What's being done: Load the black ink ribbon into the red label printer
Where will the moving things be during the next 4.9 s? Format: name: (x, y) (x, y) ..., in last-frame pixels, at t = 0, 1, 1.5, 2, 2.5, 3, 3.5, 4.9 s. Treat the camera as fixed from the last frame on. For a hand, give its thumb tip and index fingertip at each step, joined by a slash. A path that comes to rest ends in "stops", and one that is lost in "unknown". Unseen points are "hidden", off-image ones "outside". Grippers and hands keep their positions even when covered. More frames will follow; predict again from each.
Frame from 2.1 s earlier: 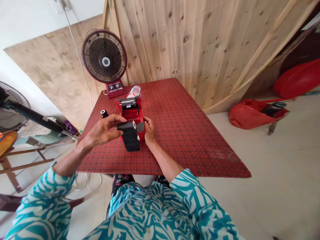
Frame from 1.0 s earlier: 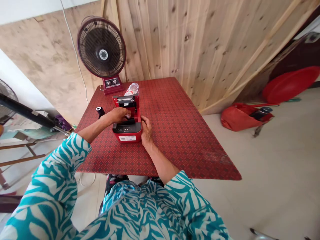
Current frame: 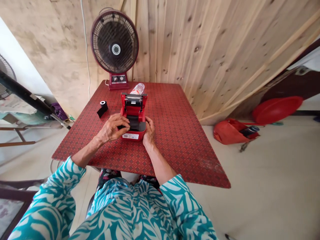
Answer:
black ink ribbon roll: (133, 121) hidden hidden hidden hidden hidden hidden (148, 115)
left hand: (129, 128)/(129, 129) (127, 138)/(130, 135) (122, 115)/(121, 109) (122, 118)/(124, 111) (121, 124)/(125, 112) (122, 121)/(125, 110) (123, 123)/(125, 110) (132, 119)/(134, 120)
right hand: (146, 121)/(143, 117) (145, 112)/(144, 110) (144, 115)/(146, 110) (145, 116)/(148, 110) (143, 120)/(141, 117) (146, 115)/(144, 111) (149, 116)/(146, 111) (145, 115)/(143, 111)

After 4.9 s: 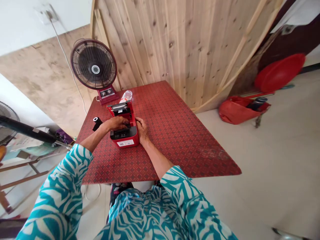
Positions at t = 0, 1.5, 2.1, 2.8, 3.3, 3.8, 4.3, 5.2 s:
black ink ribbon roll: (125, 125) (108, 120) stops
black ink ribbon roll: (97, 122) hidden (98, 123) (116, 122) (125, 124) (124, 126) (124, 126) (125, 130)
left hand: (125, 128)/(128, 129) (108, 120)/(109, 116) (98, 125)/(97, 120) (116, 125)/(117, 115) (125, 127)/(129, 124) (109, 115)/(110, 116) (108, 119)/(111, 115) (124, 144)/(126, 142)
right hand: (137, 122)/(134, 118) (138, 123)/(135, 120) (138, 123)/(135, 120) (137, 122)/(134, 119) (137, 122)/(133, 119) (137, 122)/(134, 119) (138, 113)/(137, 111) (135, 105)/(131, 108)

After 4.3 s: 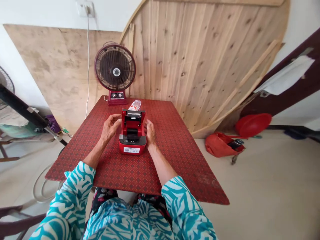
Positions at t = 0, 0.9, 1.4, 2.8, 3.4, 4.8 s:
left hand: (121, 121)/(122, 117) (131, 149)/(133, 148) (129, 149)/(131, 147) (125, 137)/(125, 123) (122, 138)/(126, 123) (131, 133)/(134, 130)
right hand: (148, 123)/(145, 120) (149, 115)/(142, 116) (143, 129)/(142, 128) (145, 134)/(143, 129) (146, 134)/(144, 131) (144, 132)/(141, 129)

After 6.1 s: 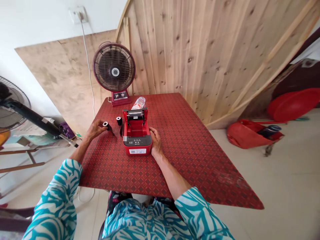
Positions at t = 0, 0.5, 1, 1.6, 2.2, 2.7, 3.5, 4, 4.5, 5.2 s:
black ink ribbon roll: (119, 121) (119, 121) (119, 120) (134, 126) (137, 127) (136, 130) (138, 132) (137, 136) (136, 136) hidden
left hand: (108, 128)/(105, 125) (116, 121)/(114, 118) (117, 120)/(118, 118) (133, 128)/(135, 118) (135, 126)/(138, 122) (136, 130)/(139, 127) (138, 136)/(139, 137) (135, 148)/(140, 148) (134, 149)/(140, 149) (134, 151)/(140, 151)
right hand: (151, 131)/(147, 128) (150, 131)/(147, 128) (150, 130)/(147, 127) (150, 130)/(146, 127) (149, 130)/(146, 127) (149, 131)/(146, 127) (150, 131)/(147, 128) (150, 132)/(147, 128) (151, 115)/(147, 113) (146, 126)/(146, 121)

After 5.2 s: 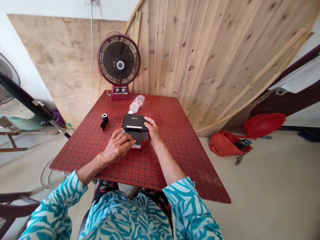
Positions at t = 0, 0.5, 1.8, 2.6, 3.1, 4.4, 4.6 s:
left hand: (131, 144)/(136, 144) (126, 123)/(124, 117) (130, 133)/(129, 119) (122, 129)/(123, 122) (123, 131)/(125, 122) (132, 121)/(135, 122) (131, 126)/(135, 126)

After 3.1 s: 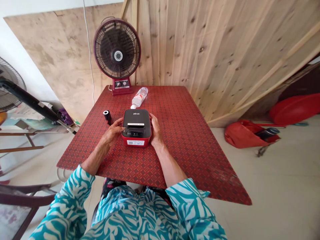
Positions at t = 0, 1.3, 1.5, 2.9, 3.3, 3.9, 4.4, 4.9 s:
black ink ribbon roll: hidden (139, 122) (139, 122) (117, 109) stops
black ink ribbon roll: (107, 115) (107, 115) (107, 115) (107, 115) (107, 115) (104, 114) (135, 118) (136, 123)
left hand: (124, 128)/(127, 119) (134, 117)/(137, 118) (134, 123)/(138, 122) (114, 111)/(113, 108) (106, 110)/(104, 106) (106, 115)/(104, 111) (135, 123)/(138, 119) (137, 122)/(139, 122)

